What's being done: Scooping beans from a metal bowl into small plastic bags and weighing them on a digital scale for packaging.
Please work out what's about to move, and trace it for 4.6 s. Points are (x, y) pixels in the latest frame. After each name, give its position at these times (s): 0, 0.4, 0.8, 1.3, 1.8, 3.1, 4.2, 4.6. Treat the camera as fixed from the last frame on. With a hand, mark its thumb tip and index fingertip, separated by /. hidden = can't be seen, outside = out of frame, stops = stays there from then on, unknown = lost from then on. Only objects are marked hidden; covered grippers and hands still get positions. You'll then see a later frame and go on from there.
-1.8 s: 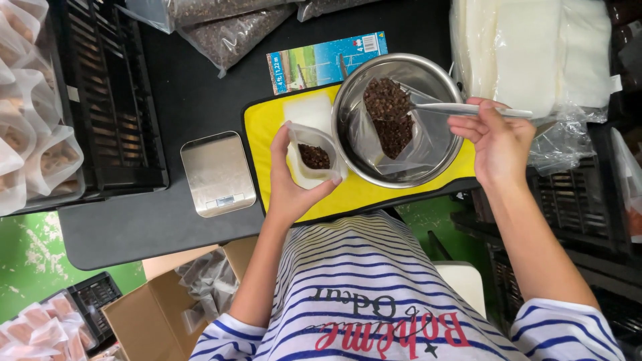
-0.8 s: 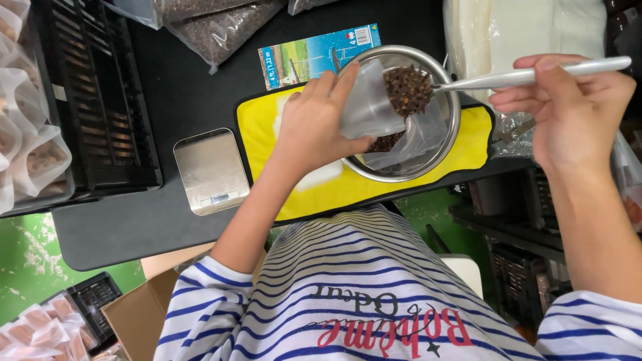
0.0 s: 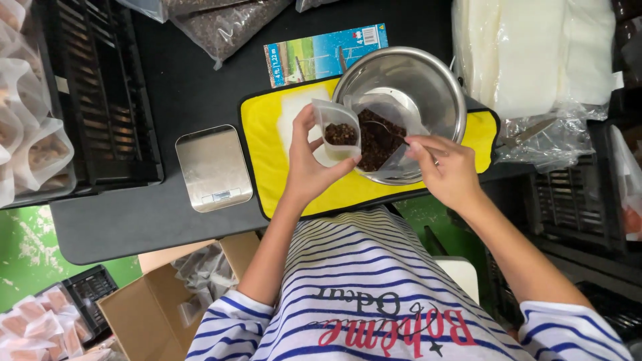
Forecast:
metal spoon: (406, 140) (432, 144) (466, 126) (472, 149) (416, 131) (474, 148) (460, 154) (454, 151)
small frosted plastic pouch: (337, 131) (340, 132) (342, 119) (376, 117) (260, 136) (355, 137) (220, 152) (201, 166)
clear open bag of beans: (383, 137) (393, 130) (398, 136) stops
left hand: (358, 161)/(311, 104) (360, 162)/(318, 100) (351, 152)/(330, 83) (383, 150)/(356, 87) (287, 156)/(236, 120) (364, 168)/(334, 106) (237, 162)/(187, 146) (226, 170)/(142, 178)
right hand: (416, 144)/(405, 140) (466, 137)/(452, 135) (510, 123)/(500, 127) (516, 172)/(495, 158) (425, 138)/(417, 132) (529, 156)/(519, 160) (496, 185)/(490, 173) (484, 171)/(478, 162)

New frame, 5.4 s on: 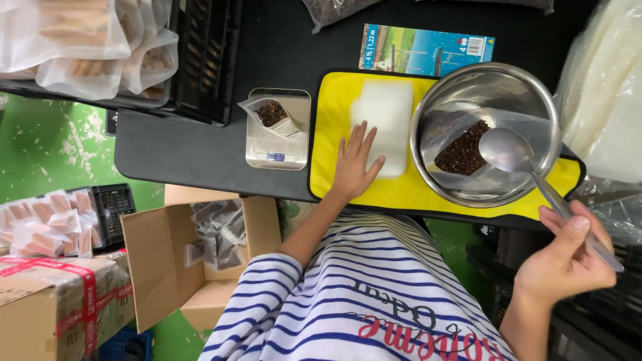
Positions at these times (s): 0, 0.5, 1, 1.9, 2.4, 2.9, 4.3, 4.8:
metal spoon: (544, 187) (493, 176) (493, 176) (527, 178) (603, 199) (435, 194) (615, 217) (585, 209)
small frosted plastic pouch: (272, 116) (272, 116) (272, 116) (272, 116) (303, 119) (362, 171) (269, 122) (267, 119)
yellow cloth with black trim: (431, 143) (431, 143) (441, 152) (455, 144) stops
steel bowl: (485, 134) (488, 134) (492, 133) (503, 141) stops
left hand: (383, 157)/(376, 130) (408, 123)/(409, 102) (430, 124)/(430, 99) (345, 166)/(346, 165) (320, 129)/(275, 98) (377, 195)/(389, 135) (292, 122)/(249, 106) (274, 137)/(198, 132)
right hand: (582, 216)/(571, 204) outside/(612, 183) (588, 157)/(585, 155) (564, 190)/(571, 191) outside (494, 222)/(479, 210) outside (623, 255)/(619, 242)

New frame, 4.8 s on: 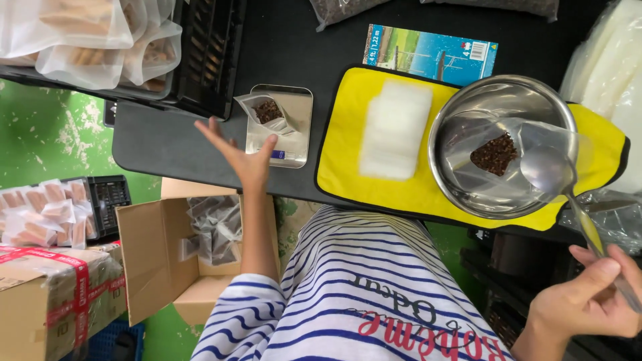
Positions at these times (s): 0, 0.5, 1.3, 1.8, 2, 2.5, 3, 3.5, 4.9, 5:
metal spoon: (580, 214) (557, 192) (521, 190) stops
small frosted plastic pouch: (268, 114) (268, 114) (284, 112) (359, 180) (354, 179) (354, 181) (333, 196) (171, 267) hidden hidden
left hand: (274, 133)/(197, 125) (232, 151)/(163, 156) (290, 138)/(287, 116) (361, 194)/(365, 162) (359, 183)/(362, 169) (359, 171)/(362, 168) (322, 196)/(322, 191) (216, 235)/(215, 236) (403, 193)/(398, 192) (401, 193)/(398, 196)
right hand: (616, 259)/(612, 246) (593, 225)/(589, 211) (506, 203)/(493, 199) (366, 198)/(367, 152) (372, 178)/(372, 172) (368, 172)/(369, 175) (359, 185)/(364, 189) (366, 201)/(372, 204) (380, 203)/(394, 196) (378, 199)/(389, 197)

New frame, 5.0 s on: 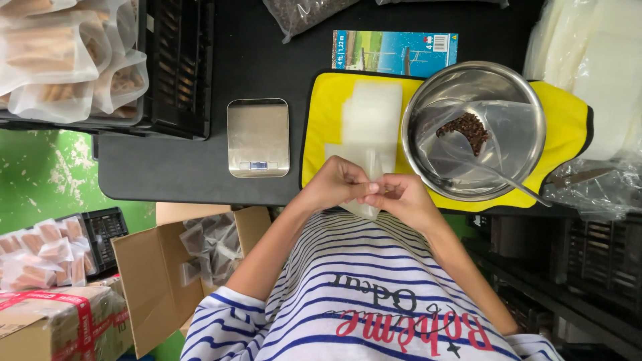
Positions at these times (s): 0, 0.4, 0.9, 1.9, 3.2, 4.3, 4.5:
metal spoon: (497, 173) (497, 173) (497, 173) (497, 173) (497, 173) (531, 142) (533, 144)
small frosted plastic pouch: (357, 172) (352, 154) (330, 157) (364, 154) (371, 174) (432, 154) (440, 155)
clear open bag of beans: (475, 137) (475, 137) (475, 137) (475, 137) (475, 137) (500, 131) (514, 117)
left hand: (375, 191)/(373, 194) (359, 179)/(355, 187) (374, 184)/(365, 191) (318, 136)/(310, 128) (393, 191)/(420, 163) (415, 113)/(447, 120) (422, 113)/(456, 120)
right hand: (355, 200)/(366, 196) (390, 172)/(396, 190) (383, 172)/(373, 162) (374, 196)/(401, 161) (396, 205)/(412, 185) (574, 150)/(562, 141) (566, 137)/(550, 133)

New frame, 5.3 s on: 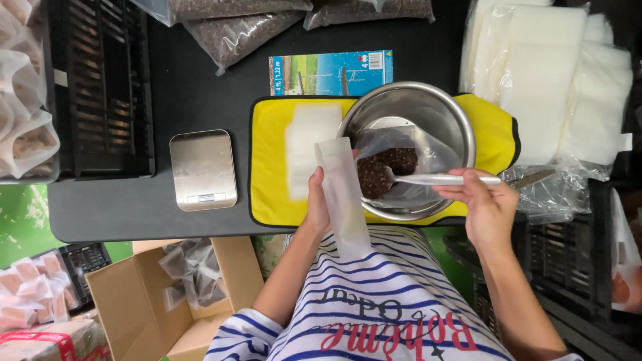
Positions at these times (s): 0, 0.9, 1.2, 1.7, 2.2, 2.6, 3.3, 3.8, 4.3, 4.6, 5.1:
metal spoon: (426, 179) (492, 174) (521, 167) (511, 208) (416, 169) (418, 173) (415, 172) (416, 181) (432, 186) (453, 170) (462, 176)
small frosted plastic pouch: (343, 199) (338, 167) (361, 161) (392, 161) (344, 167) (342, 168) (343, 173) (340, 179) (331, 178) (310, 175) (327, 177)
clear open bag of beans: (399, 165) (428, 169) (428, 169) (428, 169) (428, 169) (397, 175) (396, 181) (395, 189) (396, 185) (393, 182) (402, 181)
left hand: (313, 163)/(352, 153) (354, 190)/(346, 136) (383, 190)/(378, 128) (408, 197)/(388, 124) (366, 202)/(319, 138) (361, 201)/(318, 141) (362, 208)/(319, 146) (360, 214)/(317, 152) (353, 207)/(310, 151) (335, 200)/(283, 147) (343, 206)/(309, 147)
right hand: (468, 172)/(453, 169) (555, 181)/(542, 181) (602, 175)/(587, 177) (575, 263)/(549, 236) (433, 191)/(424, 184) (440, 185)/(429, 181) (444, 174)/(430, 172) (449, 180)/(436, 179) (466, 172)/(453, 175) (502, 169)/(490, 177) (518, 176)/(503, 177)

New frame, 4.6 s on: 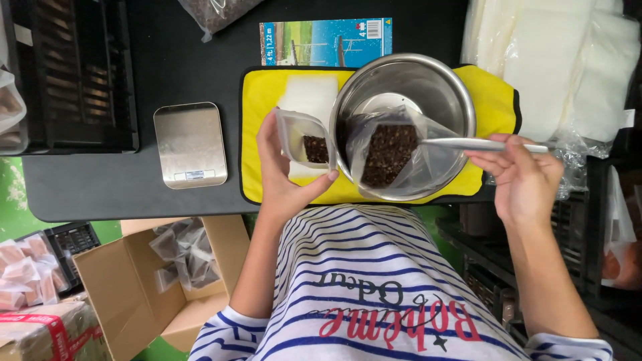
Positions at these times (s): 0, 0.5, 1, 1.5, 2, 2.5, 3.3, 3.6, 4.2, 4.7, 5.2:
metal spoon: (456, 143) (465, 149) (501, 151) (489, 157) (422, 134) (424, 165) (467, 153) (487, 156) (465, 180) (408, 144) (431, 165)
small frosted plastic pouch: (306, 143) (324, 146) (344, 146) (393, 148) (340, 138) (345, 147) (336, 144) (340, 148) (389, 154) (342, 139) (330, 138)
clear open bag of beans: (394, 152) (405, 151) (405, 151) (405, 151) (405, 151) (398, 156) (407, 155) (407, 155) (407, 155) (407, 155) (398, 158)
left hand: (333, 171)/(276, 112) (341, 178)/(305, 113) (355, 168)/(355, 115) (403, 185)/(396, 101) (353, 172)/(319, 105) (361, 185)/(322, 115) (347, 176)/(316, 105) (350, 179)/(335, 110) (397, 186)/(379, 110) (355, 173)/(322, 106) (350, 169)/(305, 106)
right hand: (508, 141)/(495, 149) (525, 147)/(509, 149) (584, 147)/(563, 149) (547, 157)/(514, 151) (444, 158)/(432, 148) (460, 152)/(443, 160) (528, 141)/(505, 147) (558, 148)/(537, 152) (537, 219)/(500, 208) (418, 167)/(403, 156) (467, 152)/(450, 162)

